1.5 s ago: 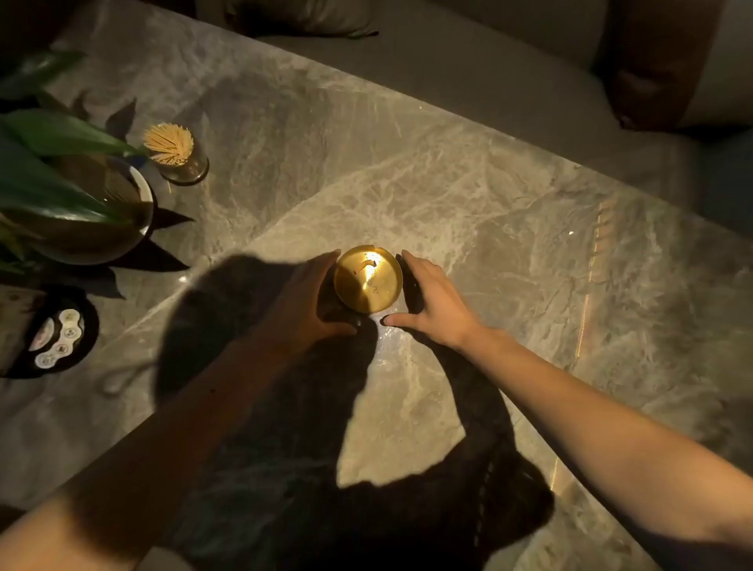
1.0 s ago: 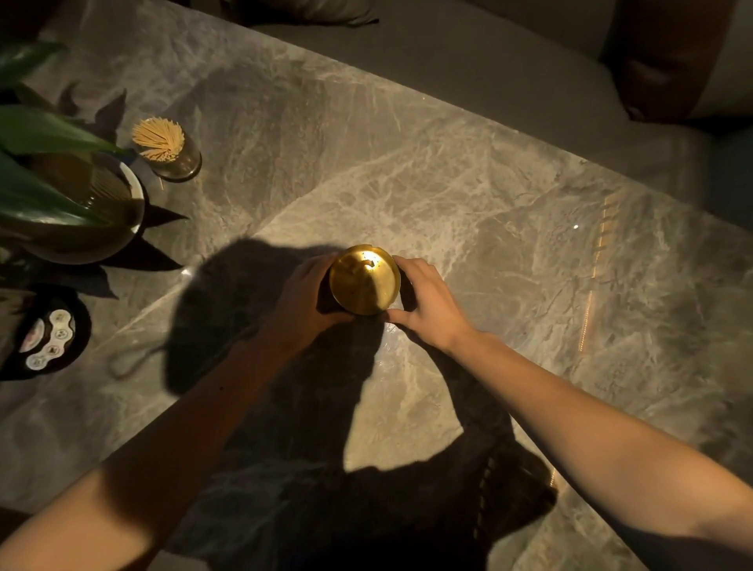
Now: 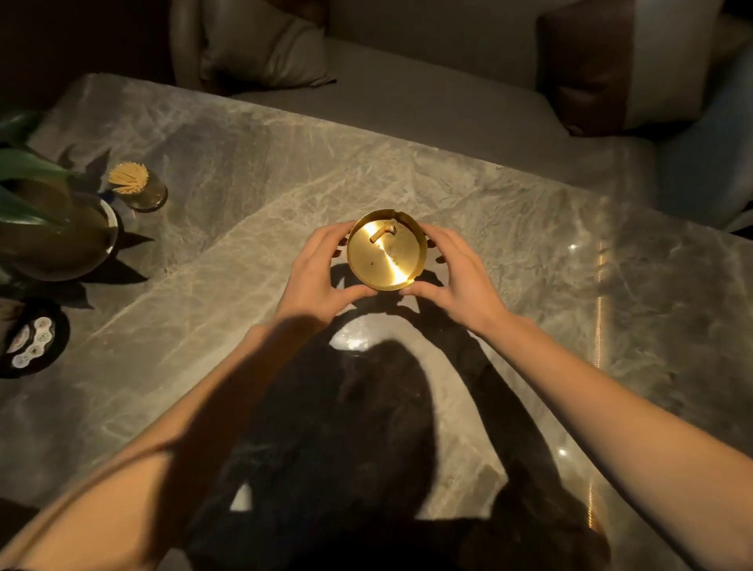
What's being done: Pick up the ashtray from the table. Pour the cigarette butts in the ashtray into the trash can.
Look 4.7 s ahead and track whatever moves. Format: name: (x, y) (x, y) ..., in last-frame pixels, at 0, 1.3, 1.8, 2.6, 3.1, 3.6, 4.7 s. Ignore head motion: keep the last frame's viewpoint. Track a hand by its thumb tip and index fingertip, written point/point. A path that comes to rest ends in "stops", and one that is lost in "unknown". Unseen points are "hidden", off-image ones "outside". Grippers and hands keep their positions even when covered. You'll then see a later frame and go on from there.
round gold metal ashtray: (386, 251) (684, 323) outside outside outside outside (752, 457)
orange cigarette butts: (381, 233) (678, 303) outside outside outside outside hidden
left hand: (385, 292)/(362, 228) (666, 372)/(650, 287) outside outside outside outside outside/(720, 442)
right hand: (402, 291)/(421, 230) (697, 376)/(716, 298) outside outside outside outside outside

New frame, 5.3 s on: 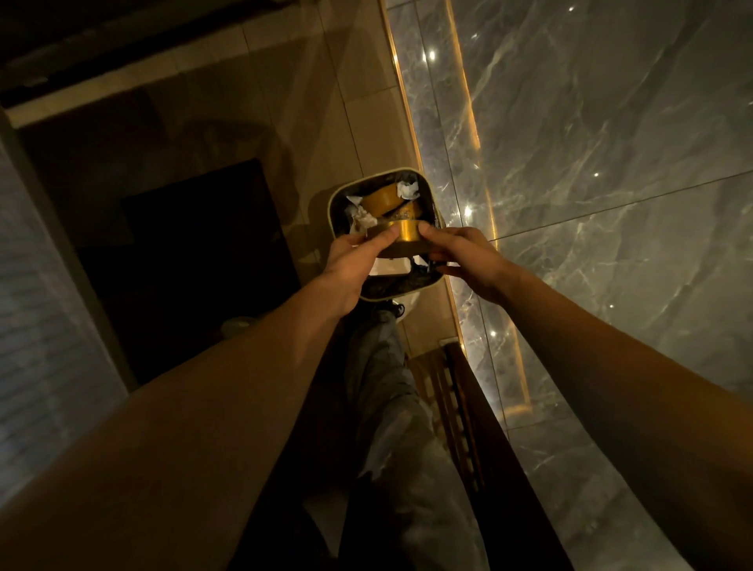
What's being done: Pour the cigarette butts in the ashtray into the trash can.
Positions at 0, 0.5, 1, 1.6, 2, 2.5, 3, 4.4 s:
left hand: (400, 230)/(385, 238) (399, 217)/(383, 239) (397, 213)/(397, 248) (393, 206)/(431, 248) (389, 205)/(426, 246) (387, 211)/(424, 252) (380, 215)/(420, 256) (382, 213)/(418, 252)
right hand: (421, 227)/(416, 239) (421, 211)/(424, 240) (416, 202)/(436, 237) (415, 260)/(426, 202) (397, 275)/(394, 220) (399, 285)/(394, 230) (387, 293)/(381, 238) (392, 284)/(388, 233)

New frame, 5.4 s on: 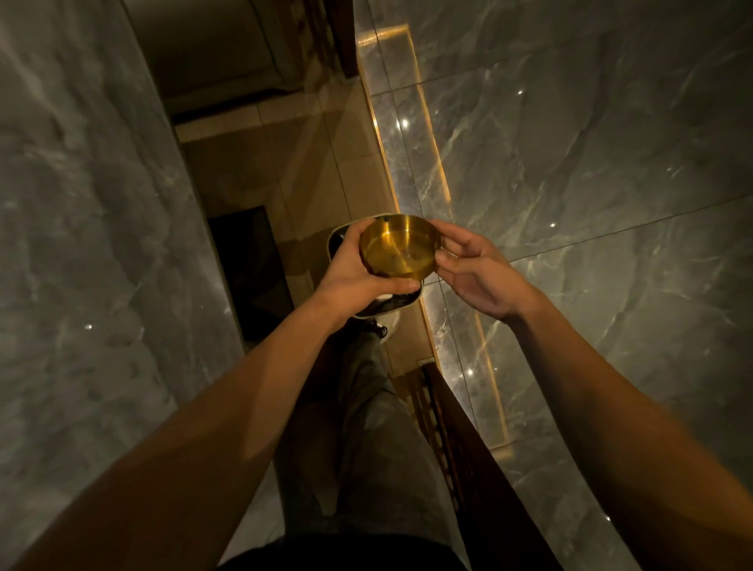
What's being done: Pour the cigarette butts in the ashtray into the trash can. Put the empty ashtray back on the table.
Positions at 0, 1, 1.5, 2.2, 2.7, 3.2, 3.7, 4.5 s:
round gold metal ashtray: (400, 248) outside outside outside outside outside outside outside
left hand: (416, 291)/(382, 227) outside outside outside outside outside outside outside
right hand: (434, 260)/(421, 227) (7, 391)/outside outside outside outside outside outside outside

